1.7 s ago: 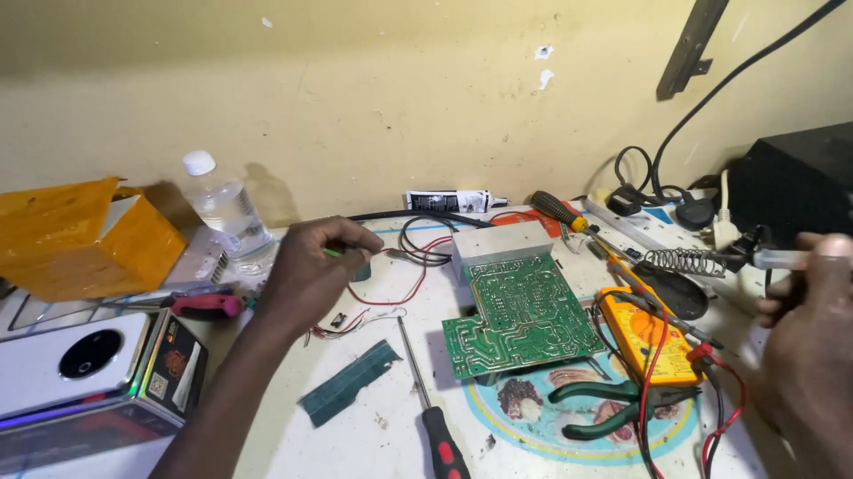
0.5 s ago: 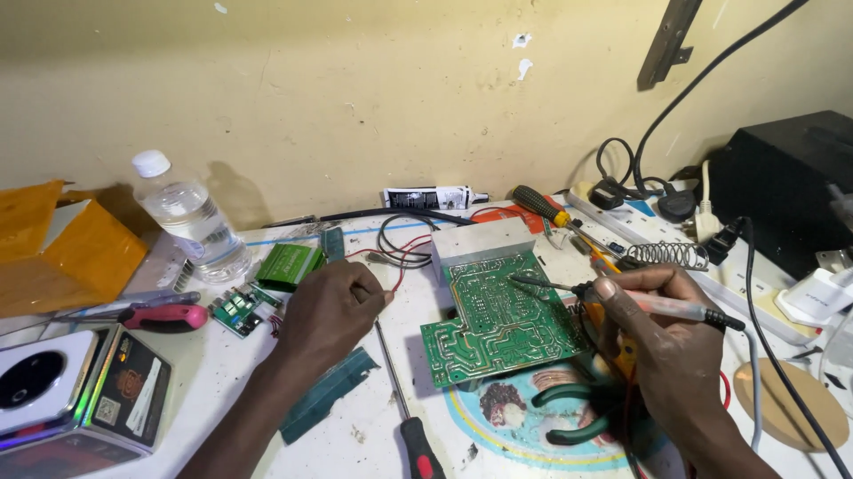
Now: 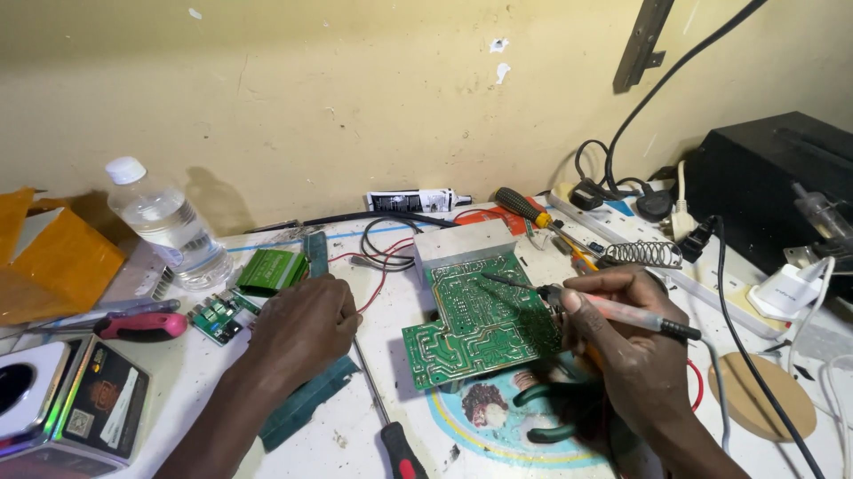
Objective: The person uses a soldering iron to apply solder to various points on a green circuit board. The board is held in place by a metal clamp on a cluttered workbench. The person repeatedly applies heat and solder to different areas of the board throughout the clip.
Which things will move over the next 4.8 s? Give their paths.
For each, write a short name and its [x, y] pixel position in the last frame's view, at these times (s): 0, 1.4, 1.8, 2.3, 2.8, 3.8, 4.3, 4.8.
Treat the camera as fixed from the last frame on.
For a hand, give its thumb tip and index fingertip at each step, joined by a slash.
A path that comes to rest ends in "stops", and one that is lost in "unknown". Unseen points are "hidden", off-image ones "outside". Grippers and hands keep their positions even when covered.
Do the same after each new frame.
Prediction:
soldering iron with translucent handle: [581, 302] [576, 299] [579, 301] [584, 296] [600, 415] [582, 417] [650, 316] [626, 422]
teal and brown sandpaper strip: [311, 400] [303, 400] [297, 372] [474, 412] [482, 459] [489, 448] [490, 445] [487, 440]
left hand: [350, 317]/[336, 334] [345, 380]/[321, 359] [332, 329]/[336, 345] [468, 391]/[483, 363] [462, 425]/[466, 426] outside/[465, 427] [472, 474]/[490, 409] [447, 472]/[480, 421]
right hand: [568, 296]/[572, 293] [610, 289]/[590, 286] [612, 281]/[586, 289] [601, 279]/[597, 291] [581, 422]/[592, 430] [568, 457]/[584, 446] [673, 300]/[663, 296] [589, 448]/[603, 432]

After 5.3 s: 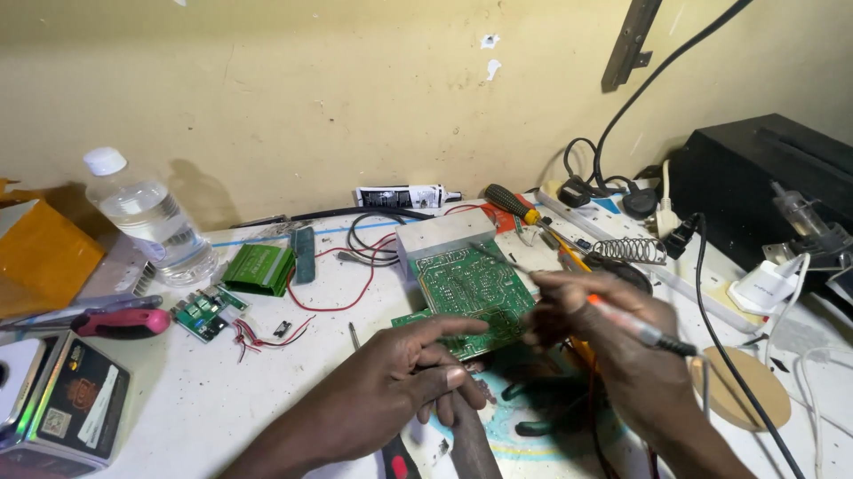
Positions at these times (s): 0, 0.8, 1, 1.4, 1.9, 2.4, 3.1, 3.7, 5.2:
soldering iron with translucent handle: [584, 301] [568, 286] [568, 259] [549, 244] [538, 266] [549, 266] [556, 270] [539, 278] [527, 285]
thin silver solder wire: [353, 335] [386, 308] [389, 276] [354, 286] [308, 300] [316, 295] [322, 298] [320, 271] [320, 284]
left hand: [463, 373]/[490, 337] [410, 309]/[420, 309] [417, 275]/[422, 269] [399, 260]/[413, 233] [409, 275]/[419, 263] [416, 276]/[426, 268] [427, 296]/[433, 294] [406, 288]/[420, 286] [403, 290]/[418, 289]
right hand: [561, 304]/[539, 282] [560, 291]/[552, 272] [573, 253]/[553, 246] [547, 230]/[548, 232] [546, 260]/[538, 257] [560, 261]/[553, 261] [566, 259]/[566, 265] [551, 272]/[541, 272] [538, 280]/[529, 278]

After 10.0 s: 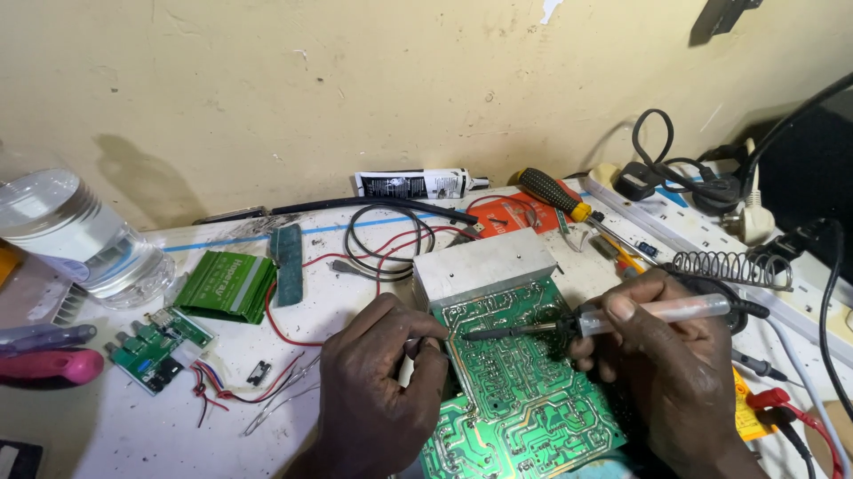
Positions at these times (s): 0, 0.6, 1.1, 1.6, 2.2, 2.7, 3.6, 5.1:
soldering iron with translucent handle: [593, 321] [600, 316] [594, 322] [604, 322] [600, 326] [600, 326] [606, 327] [605, 339]
thin silver solder wire: [289, 392] [292, 389] [293, 388] stops
right hand: [616, 303]/[611, 314] [621, 299]/[617, 313] [614, 303]/[609, 319] [626, 300]/[621, 314] [616, 305]/[615, 320] [617, 306]/[619, 326] [630, 308]/[624, 319] [625, 322]/[621, 333]

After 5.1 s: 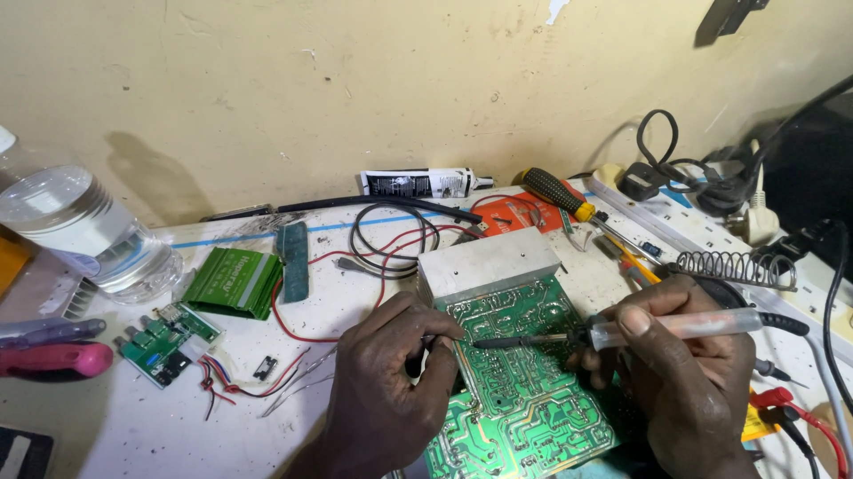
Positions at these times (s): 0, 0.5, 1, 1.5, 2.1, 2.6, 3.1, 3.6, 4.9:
soldering iron with translucent handle: [609, 334] [608, 331] [607, 330] [674, 288] [639, 338] [633, 339] [632, 340] [639, 341] [633, 338]
thin silver solder wire: [305, 374] [308, 373] [307, 372] [319, 415] [318, 402] stops
left hand: [441, 337]/[460, 341] [442, 339]/[461, 342] [443, 339]/[461, 340] [451, 309]/[469, 288] [466, 334]/[477, 332] [465, 335]/[474, 334] [465, 336]/[475, 337] [467, 332]/[481, 330] [466, 335]/[478, 336]
right hand: [629, 317]/[626, 329] [627, 313]/[625, 328] [627, 312]/[626, 327] [685, 283]/[661, 278] [650, 333]/[636, 329] [641, 332]/[631, 333] [642, 335]/[630, 333] [653, 339]/[636, 336] [643, 332]/[632, 336]

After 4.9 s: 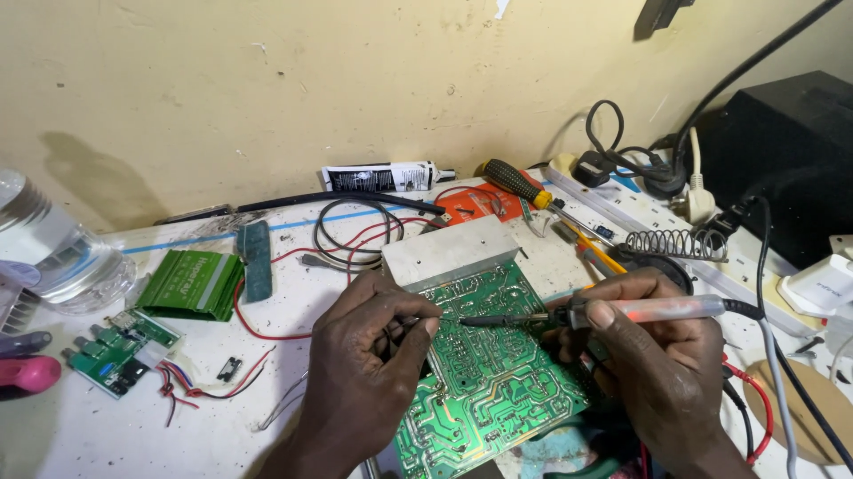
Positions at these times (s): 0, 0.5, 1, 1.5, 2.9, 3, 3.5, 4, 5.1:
soldering iron with translucent handle: [586, 314] [592, 312] [591, 312] [591, 310] [614, 301] stops
thin silver solder wire: [289, 395] [294, 395] [293, 394] [292, 396] [321, 416] [320, 420] [320, 416] [315, 408] [315, 399]
left hand: [432, 322]/[443, 322] [435, 319]/[447, 316] [435, 320]/[447, 315] [432, 317]/[444, 313] [455, 313]/[470, 302] [456, 313]/[470, 301] stops
right hand: [595, 307]/[586, 313] [600, 307]/[591, 310] [599, 307]/[588, 308] [597, 305]/[588, 308] [624, 294]/[621, 289] stops

